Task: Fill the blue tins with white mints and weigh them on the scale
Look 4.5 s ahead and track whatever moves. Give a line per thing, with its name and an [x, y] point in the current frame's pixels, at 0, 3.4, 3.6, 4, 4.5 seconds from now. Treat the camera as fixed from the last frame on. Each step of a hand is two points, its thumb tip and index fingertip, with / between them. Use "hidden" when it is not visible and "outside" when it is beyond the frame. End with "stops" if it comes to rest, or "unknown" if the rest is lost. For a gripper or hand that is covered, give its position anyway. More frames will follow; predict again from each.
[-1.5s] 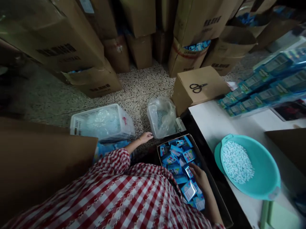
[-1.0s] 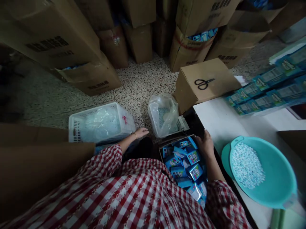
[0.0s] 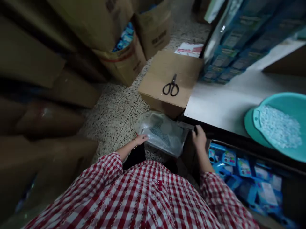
left hand: [149, 139]/[148, 137] [114, 198]/[124, 197] [138, 158]/[144, 158] [168, 147]/[171, 147] [218, 173]/[217, 165]

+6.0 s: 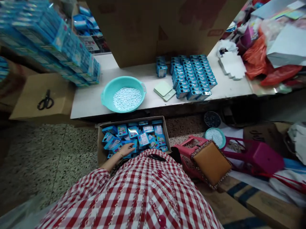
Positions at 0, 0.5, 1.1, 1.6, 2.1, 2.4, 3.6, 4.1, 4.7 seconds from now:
red stool with brown cushion: [205, 150] [206, 142] hidden hidden hidden hidden hidden hidden hidden
handful of white mints: hidden hidden hidden hidden hidden hidden [128, 97] [129, 96] [161, 96]
blue mint tin: hidden hidden hidden hidden hidden [182, 91] [163, 81] stops
left hand: [136, 148]/[136, 146] [163, 116]/[160, 114] [171, 119]/[167, 119] [149, 106]/[145, 106] [133, 95]/[131, 95] [140, 92]/[138, 92] [123, 93]/[127, 93] [123, 92]/[126, 90] [159, 93]/[161, 90]

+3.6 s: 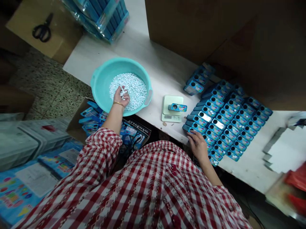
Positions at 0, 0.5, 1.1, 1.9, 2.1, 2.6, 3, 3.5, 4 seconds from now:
handful of white mints: [123, 93] [122, 96] [157, 125] [156, 118] [152, 121] [147, 124] [160, 127] [166, 119] [160, 128]
left hand: [121, 84]/[126, 88] [118, 86]/[123, 86] [160, 118]/[163, 118] [156, 112]/[159, 112] [151, 115]/[153, 114] [147, 120]/[149, 118] [162, 120]/[167, 117] [168, 112]/[172, 110] [162, 121]/[165, 119]
right hand: [189, 137]/[186, 133] [191, 130]/[188, 128] [161, 128]/[159, 120] [177, 107]/[174, 105] [187, 109]/[184, 108] [198, 117]/[197, 113] [165, 127]/[160, 121] [172, 115]/[169, 116] [168, 127]/[164, 121]

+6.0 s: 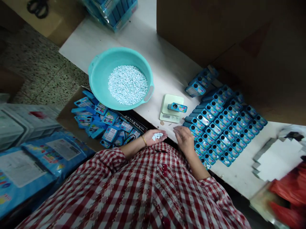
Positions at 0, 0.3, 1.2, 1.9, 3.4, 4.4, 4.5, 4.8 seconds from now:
handful of white mints: [157, 136] [156, 133] hidden [149, 117] [154, 123] [147, 119] [146, 119] [143, 121]
right hand: [175, 132]/[173, 129] [185, 122]/[185, 118] [178, 116]/[175, 107] [179, 115]/[185, 106] [177, 112]/[180, 103] [179, 109]/[185, 98] [187, 102]/[200, 86] [195, 92]/[207, 71]

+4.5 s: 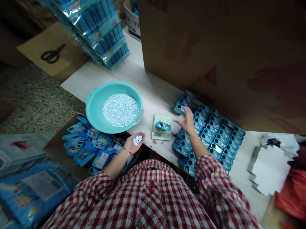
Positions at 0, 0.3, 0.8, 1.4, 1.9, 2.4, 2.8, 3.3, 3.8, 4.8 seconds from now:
handful of white mints: [137, 140] [135, 142] [140, 140] [131, 145] [130, 147] [129, 135] [117, 134] [144, 143] [145, 147] [140, 158]
blue mint tin: [164, 127] [164, 127] [164, 127] [164, 127] [164, 127] [155, 108] [145, 93] stops
small row of blue tins: [184, 104] [184, 104] [177, 99] [147, 79] stops
blue mint tin: hidden hidden hidden hidden hidden hidden hidden [178, 148] [177, 150] [163, 130]
left hand: [138, 134]/[140, 132] [135, 135]/[137, 133] [140, 134]/[141, 132] [131, 139]/[131, 137] [130, 141]/[131, 139] [132, 130]/[131, 127] [120, 129]/[119, 126] [146, 138]/[150, 135] [146, 141]/[151, 139] [143, 150]/[146, 149]
right hand: [173, 121]/[181, 107] [179, 111]/[186, 95] [172, 106]/[175, 95] [146, 80]/[148, 71] [155, 78]/[154, 73] [156, 110]/[154, 103] [148, 96]/[144, 91] [176, 154]/[177, 151] [178, 154]/[177, 152] [145, 158]/[143, 155]

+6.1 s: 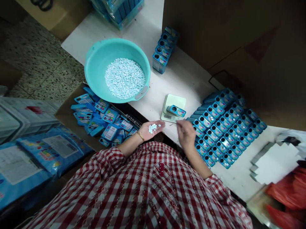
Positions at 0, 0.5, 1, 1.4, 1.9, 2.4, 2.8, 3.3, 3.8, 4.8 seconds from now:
handful of white mints: [153, 128] [155, 138] [147, 117] [131, 105] [142, 112] [151, 120] [151, 129] [154, 134] [159, 123] [154, 136]
blue mint tin: [176, 111] [176, 111] [174, 109] [156, 71] [155, 69] stops
blue mint tin: hidden hidden hidden hidden [193, 128] [176, 111] stops
left hand: [156, 123]/[162, 121] [158, 132]/[164, 132] [151, 110]/[153, 111] [133, 97]/[133, 99] [144, 105]/[147, 104] [153, 113]/[158, 113] [154, 120]/[160, 120] [159, 127]/[162, 127] [163, 117]/[168, 117] [159, 128]/[165, 128]
right hand: [177, 124]/[174, 120] [162, 139]/[157, 136] [176, 112]/[177, 104] [159, 75]/[158, 68] [195, 133]/[196, 129] [179, 116]/[176, 114] [157, 130]/[153, 124] [159, 135]/[156, 130] [173, 115]/[170, 111] [159, 136]/[155, 132]

